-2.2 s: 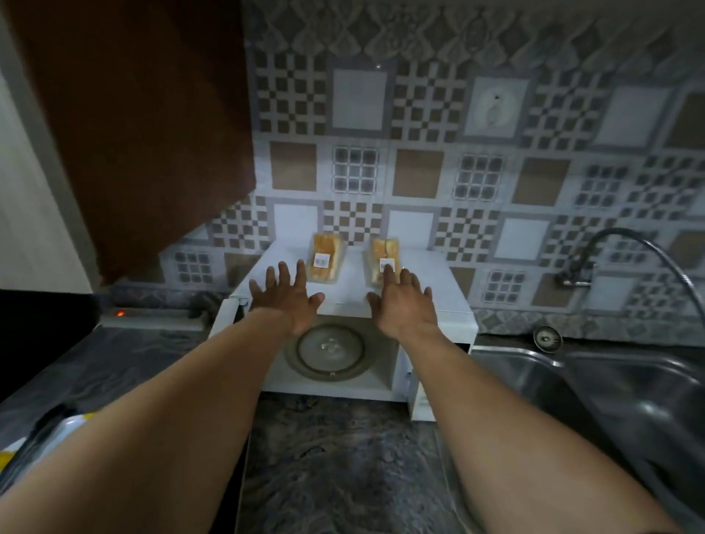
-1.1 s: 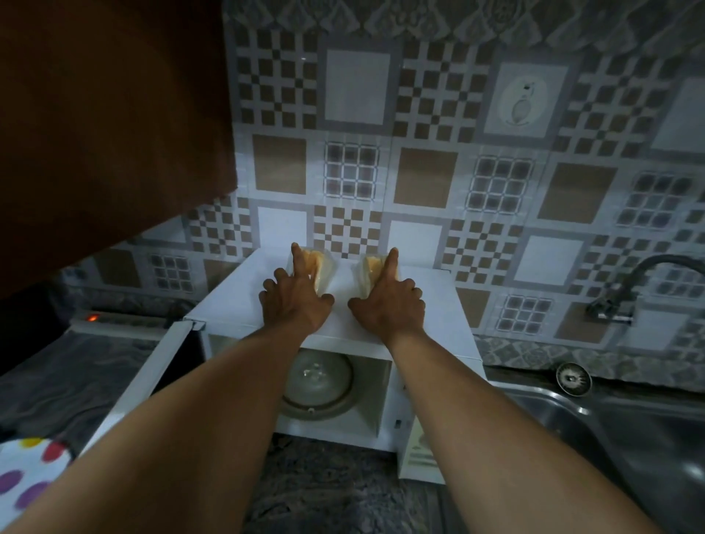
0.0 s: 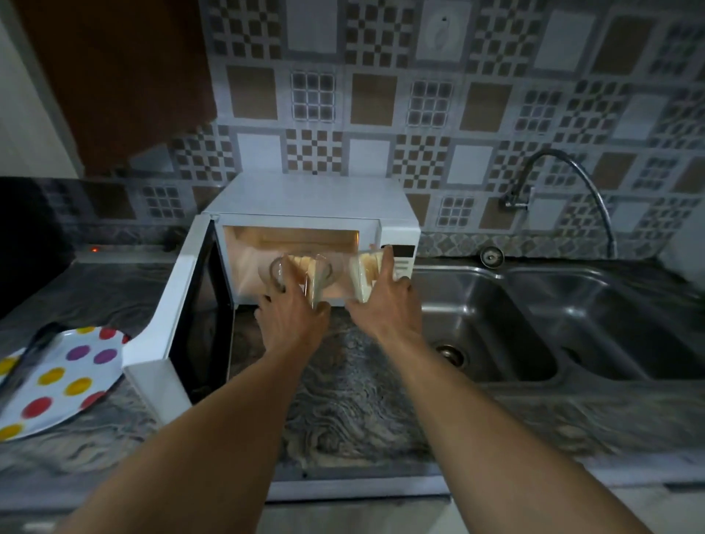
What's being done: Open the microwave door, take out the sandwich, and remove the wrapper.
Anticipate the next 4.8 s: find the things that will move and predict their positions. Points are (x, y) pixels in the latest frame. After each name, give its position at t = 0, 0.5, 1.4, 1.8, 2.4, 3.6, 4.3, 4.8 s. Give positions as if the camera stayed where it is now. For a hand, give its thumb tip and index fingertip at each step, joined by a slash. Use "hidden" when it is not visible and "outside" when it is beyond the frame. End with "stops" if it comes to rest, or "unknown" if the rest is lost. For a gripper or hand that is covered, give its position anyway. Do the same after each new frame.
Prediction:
triangular sandwich: (305, 276) (305, 323) (280, 341) (280, 340) (279, 346) stops
triangular sandwich: (368, 274) (366, 331) (343, 345) (342, 345) (347, 348) stops
clear plastic sandwich container: (306, 279) (306, 325) (281, 342) (281, 342) (278, 347) stops
clear plastic sandwich container: (367, 276) (365, 332) (344, 346) (342, 345) (347, 350) stops
left hand: (325, 302)/(283, 256) (324, 344)/(282, 306) (298, 361)/(263, 328) (298, 360)/(264, 325) (315, 360)/(308, 345) (329, 388)/(337, 378) (330, 393)/(331, 376) (335, 390)/(330, 372)
right hand: (345, 300)/(391, 246) (347, 352)/(387, 305) (324, 370)/(363, 329) (324, 369)/(362, 327) (345, 367)/(360, 341) (368, 389)/(359, 368) (354, 382)/(351, 376) (357, 382)/(351, 369)

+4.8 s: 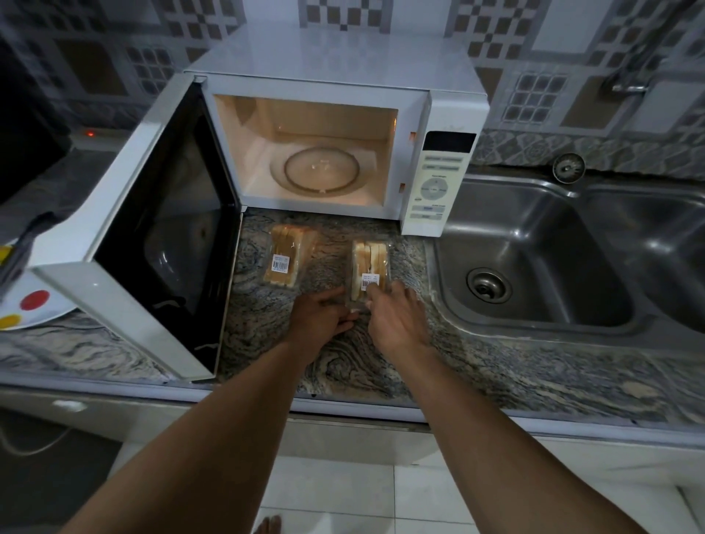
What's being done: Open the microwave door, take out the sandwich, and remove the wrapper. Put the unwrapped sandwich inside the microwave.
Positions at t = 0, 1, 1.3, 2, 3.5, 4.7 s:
triangular sandwich: (370, 268) (369, 270) (369, 270) (368, 257) (424, 244) (346, 152)
clear plastic sandwich container: (370, 271) (372, 260) (372, 256) (369, 231) (367, 264) (367, 264)
left hand: (349, 310)/(346, 289) (339, 280)/(341, 252) (349, 242)/(357, 217) (351, 211)/(354, 189) (328, 288)/(347, 259) (343, 250)/(342, 233)
right hand: (376, 304)/(371, 288) (387, 276)/(381, 268) (390, 251)/(402, 224) (383, 274)/(392, 255) (414, 248)/(440, 248) (342, 156)/(353, 154)

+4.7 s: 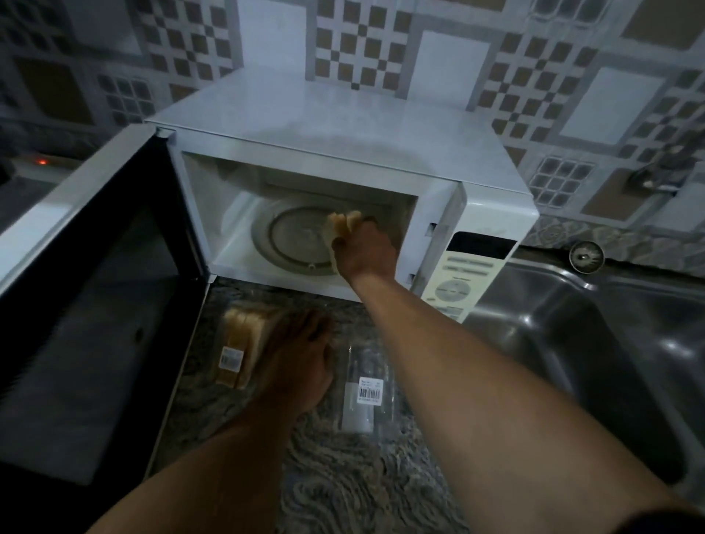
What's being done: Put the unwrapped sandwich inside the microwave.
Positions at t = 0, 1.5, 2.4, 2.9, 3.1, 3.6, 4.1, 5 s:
triangular sandwich: (241, 345) (241, 345) (250, 335) (248, 339) (257, 337) (256, 338) (256, 333) (254, 341)
triangular sandwich: (345, 231) (331, 238) stops
clear plastic sandwich container: (240, 348) (240, 348) (249, 340) (251, 343) (258, 339) (260, 339) (261, 332) (261, 340)
left hand: (329, 346)/(329, 320) (308, 412)/(321, 380) (206, 348)/(205, 339) (216, 372)/(237, 359) (215, 370)/(237, 353) (218, 376)/(240, 351) (219, 365)/(226, 338) (243, 392)/(242, 356)
right hand: (340, 235)/(353, 231) (311, 300)/(320, 288) (255, 346)/(260, 337) (220, 373)/(232, 361) (252, 388)/(250, 367) (267, 396)/(260, 368) (259, 390)/(252, 364) (272, 401)/(258, 367)

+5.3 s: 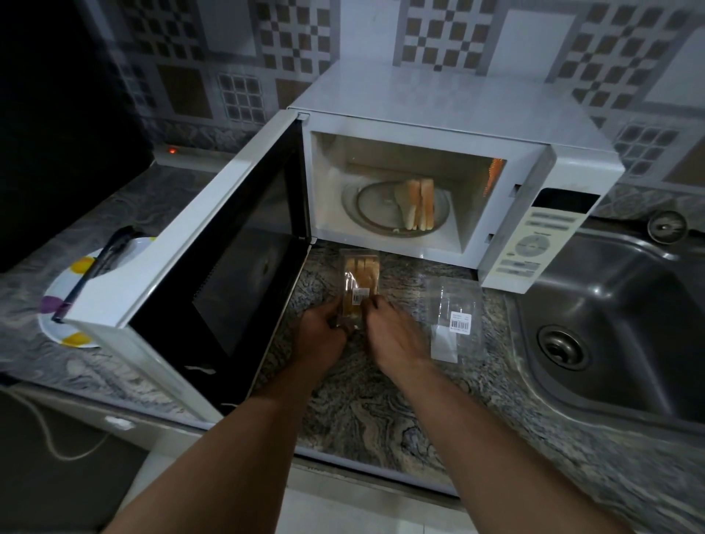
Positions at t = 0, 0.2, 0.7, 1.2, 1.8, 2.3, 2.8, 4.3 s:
triangular sandwich: (360, 283) (359, 282) (362, 291) (365, 279) (361, 273) (382, 284) (403, 281) (385, 196)
clear plastic sandwich container: (359, 287) (358, 284) (362, 277) (366, 264) (362, 257) (359, 272) (355, 281) (377, 290)
left hand: (352, 325)/(355, 297) (350, 325)/(352, 303) (344, 284)/(352, 262) (347, 260)/(349, 231) (341, 256)/(340, 228) (342, 259)/(339, 233) (340, 261)/(336, 237) (348, 273)/(348, 260)
right hand: (378, 325)/(366, 303) (382, 322)/(368, 298) (386, 303)/(373, 273) (360, 292)/(378, 275) (363, 281)/(368, 282) (367, 287)/(382, 293) (396, 275)/(414, 284) (382, 189)/(385, 191)

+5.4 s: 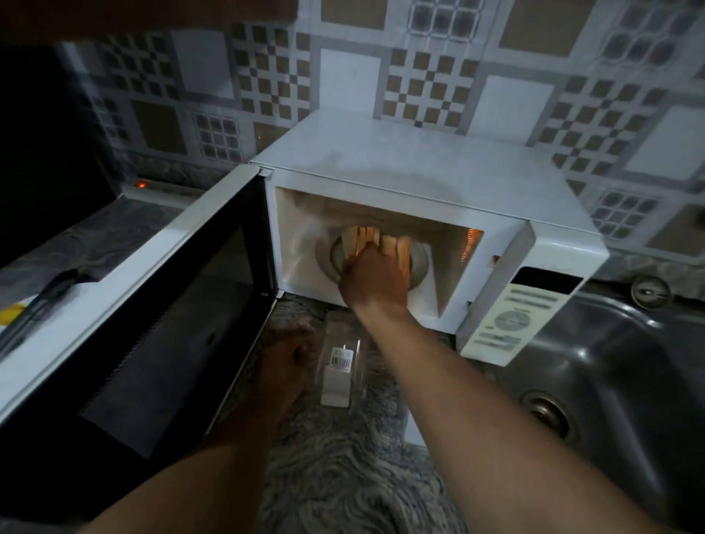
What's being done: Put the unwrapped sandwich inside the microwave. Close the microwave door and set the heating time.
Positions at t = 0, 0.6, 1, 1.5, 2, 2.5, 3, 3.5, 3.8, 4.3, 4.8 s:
clear plastic sandwich container: (340, 361) (337, 366) (336, 374) (333, 372) (336, 383) (336, 383) (336, 383) (336, 383) (336, 383) (336, 377) (331, 374)
clear plastic sandwich container: (415, 421) (415, 421) (415, 421) (415, 421) (415, 421) (437, 418) (430, 426) (427, 425) (432, 425) (428, 408) (430, 405)
left hand: (310, 344)/(314, 336) (313, 397)/(315, 385) (306, 399)/(315, 390) (297, 395)/(305, 392) (322, 374)/(323, 351) (403, 411)/(395, 422) (393, 447)/(386, 434) (393, 447)/(383, 438) (382, 441)/(378, 436) (369, 406)/(313, 347) (352, 405)/(310, 347)
right hand: (355, 263)/(363, 252) (335, 389)/(369, 327) (349, 413)/(350, 383) (359, 415)/(357, 403) (366, 385)/(374, 367) (449, 416)/(470, 375) (441, 458)/(441, 430) (426, 453)/(434, 441) (445, 448)/(470, 419) (387, 430)/(466, 377) (389, 432)/(468, 377)

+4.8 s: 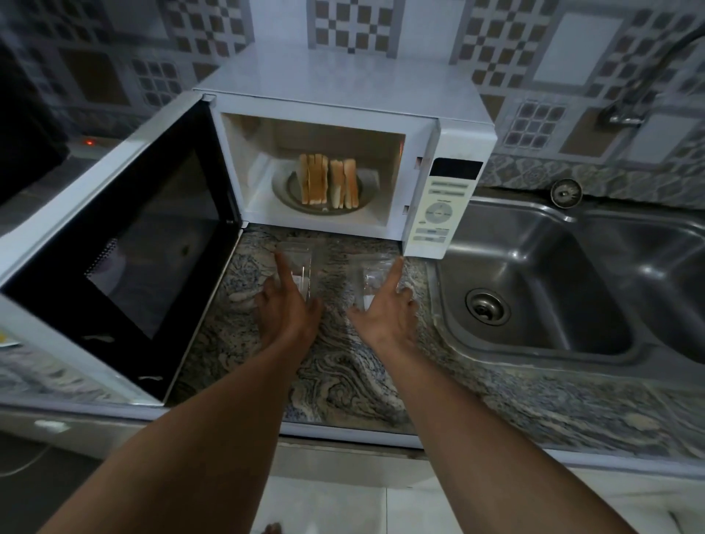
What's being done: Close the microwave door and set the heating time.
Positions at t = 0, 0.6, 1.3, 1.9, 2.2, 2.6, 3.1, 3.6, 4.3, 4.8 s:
clear plastic sandwich container: (295, 272) (291, 234) (286, 16) (317, 51) stops
clear plastic sandwich container: (376, 281) (376, 243) (410, 38) (384, 52) (384, 51) (391, 55) stops
white microwave door with dark window: (127, 244) (127, 244) (127, 244) (127, 244) (127, 244) (127, 244) (127, 244) (142, 255) (144, 268) (227, 242)
left hand: (316, 293)/(273, 249) (309, 265)/(243, 202) (301, 51)/outside (336, 63)/(285, 4) (340, 66)/(288, 6) (337, 42)/outside (249, 67)/(229, 29) (70, 149)/(110, 143) (79, 165)/(106, 170) (228, 174)/(248, 153)
right hand: (347, 308)/(404, 257) (343, 281)/(427, 208) (368, 72)/outside (364, 69)/(425, 11) (359, 68)/(422, 13) (368, 40)/outside (320, 57)/(371, 9) (161, 151)/(229, 127) (44, 238)/(102, 225) (263, 251)/(279, 222)

